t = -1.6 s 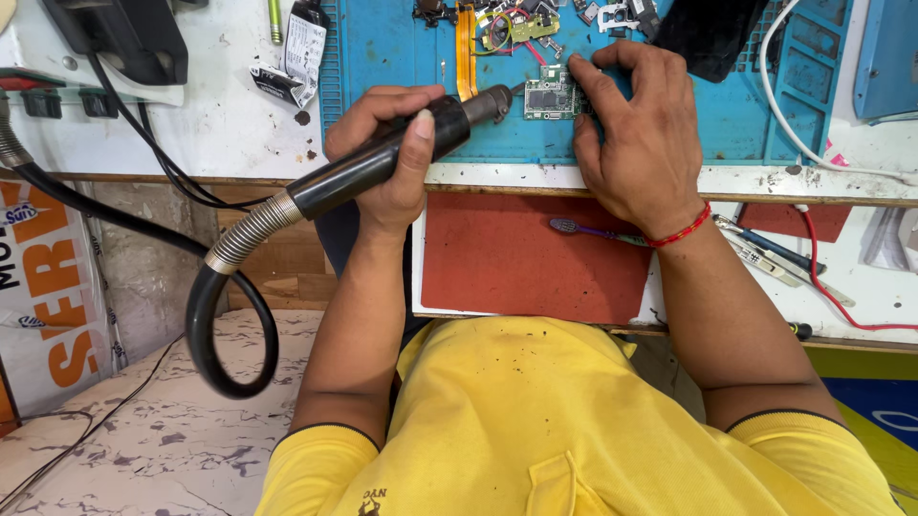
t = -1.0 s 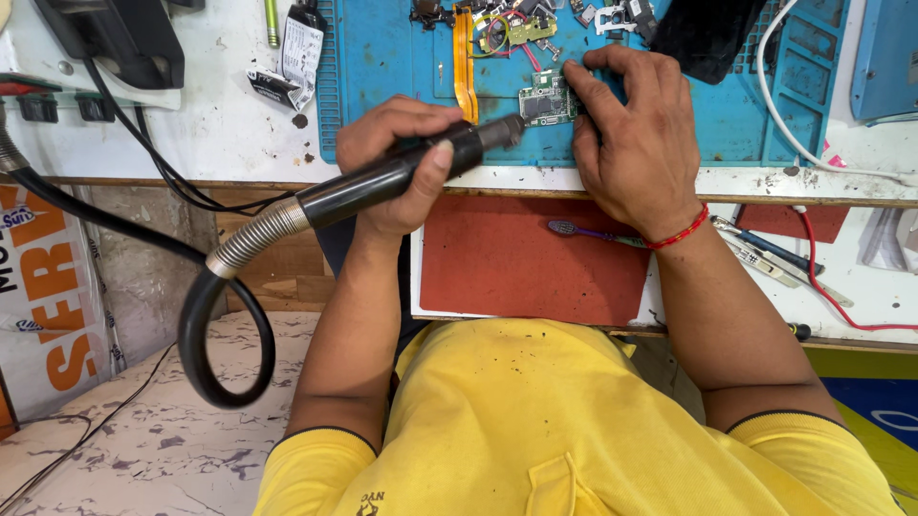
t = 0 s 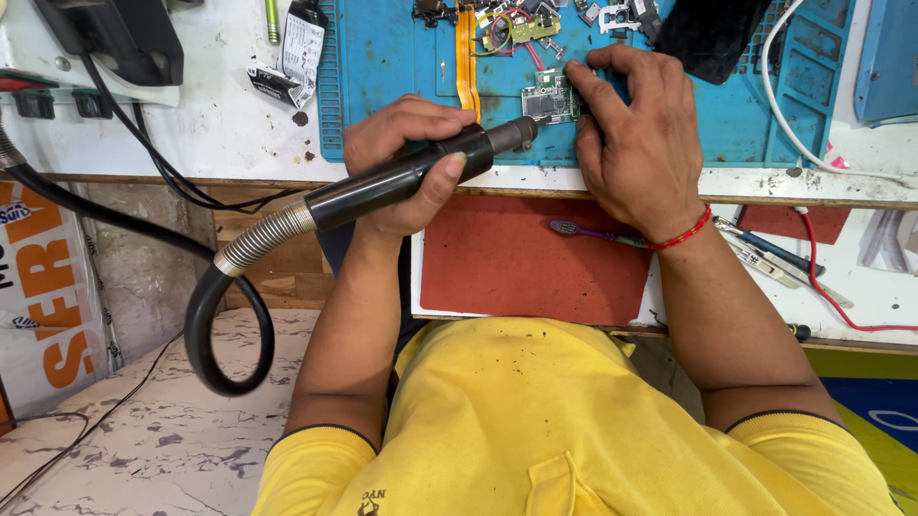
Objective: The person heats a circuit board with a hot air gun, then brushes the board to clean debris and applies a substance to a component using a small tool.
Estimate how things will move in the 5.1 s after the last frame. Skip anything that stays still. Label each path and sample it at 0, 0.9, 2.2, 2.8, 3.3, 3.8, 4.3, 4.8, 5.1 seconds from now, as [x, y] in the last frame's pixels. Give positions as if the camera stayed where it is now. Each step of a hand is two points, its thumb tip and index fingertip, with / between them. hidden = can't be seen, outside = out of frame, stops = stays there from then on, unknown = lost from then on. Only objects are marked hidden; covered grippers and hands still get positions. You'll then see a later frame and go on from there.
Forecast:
black hot air gun: [402, 178] [403, 170] [407, 170] [399, 162] [398, 159] [404, 164] [398, 165] [394, 165] [394, 156]
left hand: [461, 156]/[453, 130] [468, 158]/[460, 124] [471, 166]/[466, 132] [461, 146]/[462, 119] [460, 146]/[455, 111] [471, 148]/[460, 112] [464, 145]/[450, 111] [454, 141]/[444, 108] [461, 134]/[450, 105]

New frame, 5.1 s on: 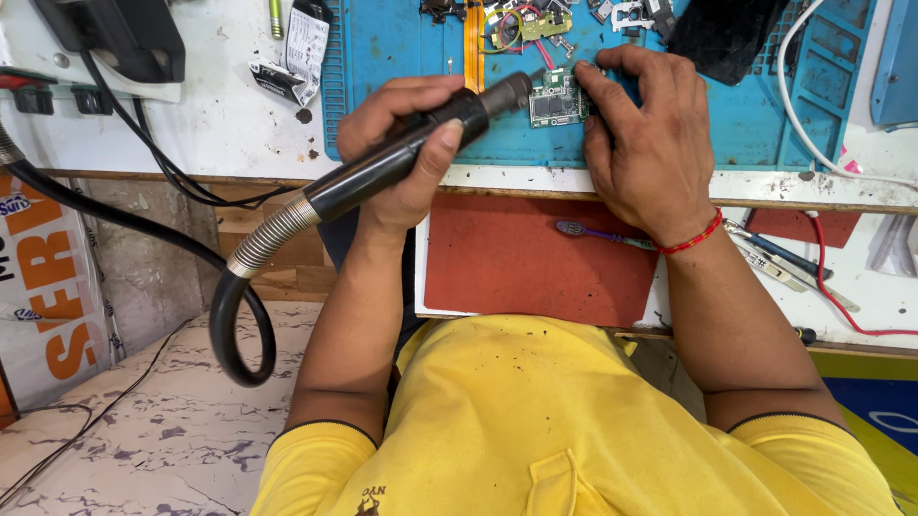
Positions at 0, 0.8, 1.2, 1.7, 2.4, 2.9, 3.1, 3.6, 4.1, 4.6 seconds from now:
black hot air gun: [397, 156] [408, 158] [411, 173] [411, 171] [396, 177] [392, 173] [395, 175] [397, 181] [406, 181] [404, 177]
left hand: [466, 135]/[455, 105] [468, 133]/[454, 98] [480, 159]/[469, 123] [474, 156]/[464, 124] [461, 153]/[456, 139] [450, 140]/[443, 121] [456, 141]/[449, 121] [460, 158]/[454, 134] [469, 162]/[461, 135] [466, 155]/[459, 128]
right hand: [604, 126]/[585, 77] [603, 126]/[585, 79] [594, 130]/[579, 82] [591, 127]/[601, 57] [573, 136]/[576, 75] [584, 127]/[590, 67] [586, 128]/[587, 73] [586, 131]/[581, 78] [595, 130]/[586, 77] [594, 129]/[586, 76]

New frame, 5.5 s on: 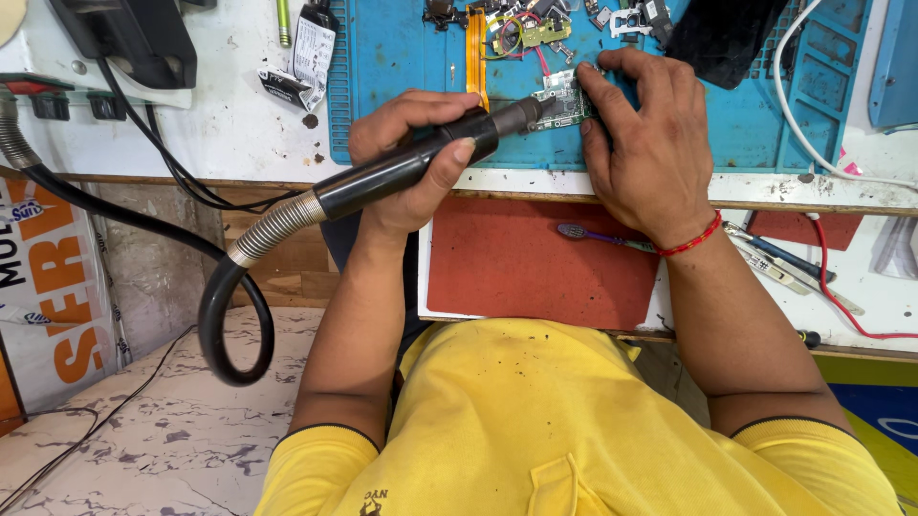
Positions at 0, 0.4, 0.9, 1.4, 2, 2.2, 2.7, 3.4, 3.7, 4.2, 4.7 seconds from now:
left hand: [472, 144]/[461, 116] [479, 158]/[472, 124] [471, 145]/[460, 117] [480, 149]/[467, 115] [484, 165]/[479, 131] [485, 172]/[476, 136] [481, 161]/[474, 131] [474, 153]/[466, 123] [456, 138]/[450, 115] [453, 135]/[445, 114] [454, 137]/[448, 121]

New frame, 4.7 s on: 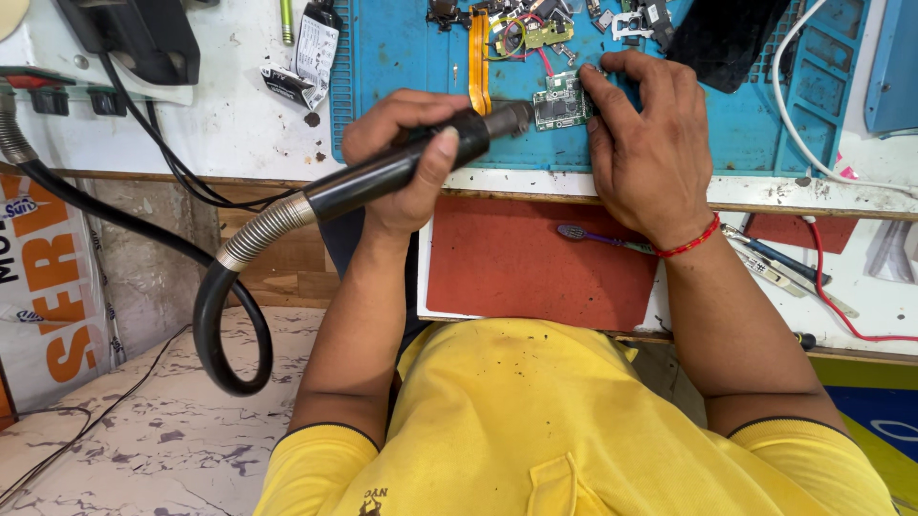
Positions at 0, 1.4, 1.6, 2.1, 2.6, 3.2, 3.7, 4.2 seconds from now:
left hand: [453, 135]/[448, 119] [441, 127]/[438, 110] [462, 147]/[457, 127] [467, 152]/[458, 131] [464, 152]/[459, 131] [447, 131]/[446, 111] [456, 131]/[452, 111] [471, 144]/[465, 114]

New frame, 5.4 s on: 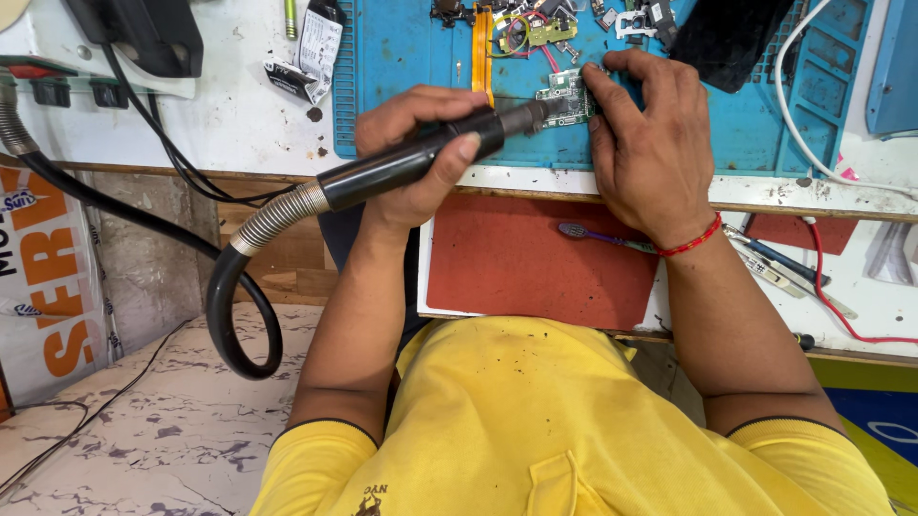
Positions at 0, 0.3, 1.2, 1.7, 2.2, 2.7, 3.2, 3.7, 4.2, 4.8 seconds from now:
left hand: [479, 147]/[472, 117] [479, 152]/[473, 123] [470, 138]/[461, 109] [483, 151]/[471, 124] [480, 156]/[469, 129] [467, 145]/[461, 122] [464, 142]/[457, 123] [450, 130]/[448, 115] [455, 139]/[457, 119] [463, 136]/[460, 112]
right hand: [604, 122]/[592, 77] [603, 123]/[591, 77] [603, 124]/[591, 80] [600, 125]/[590, 80] [596, 124]/[590, 81] [596, 124]/[590, 84] [598, 127]/[591, 82] [587, 123]/[594, 67] stops

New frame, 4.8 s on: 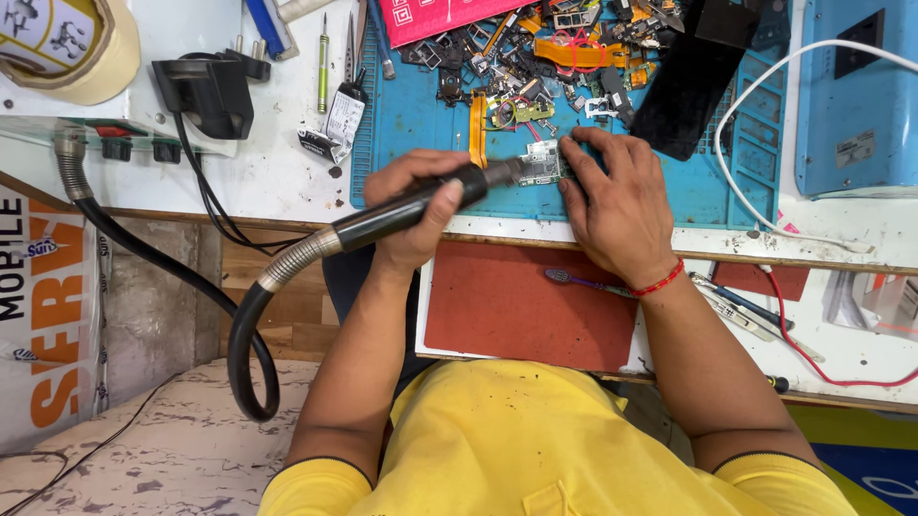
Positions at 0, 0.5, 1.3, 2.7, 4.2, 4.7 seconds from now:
black hot air gun: [410, 209] [419, 209] [432, 222] [234, 144] [228, 149] [228, 149]
purple toothbrush: [594, 284] [594, 284] [594, 284] [605, 285] [571, 211] [611, 185]
left hand: [459, 187]/[456, 168] [473, 195]/[467, 167] [488, 207]/[470, 175] [218, 147]/[243, 135] [551, 201]/[536, 148] [547, 204]/[530, 165]
right hand: [563, 184]/[563, 142] [565, 184]/[565, 142] [540, 205]/[568, 148] [622, 298]/[623, 282] [588, 251]/[568, 208] [622, 213]/[608, 172]

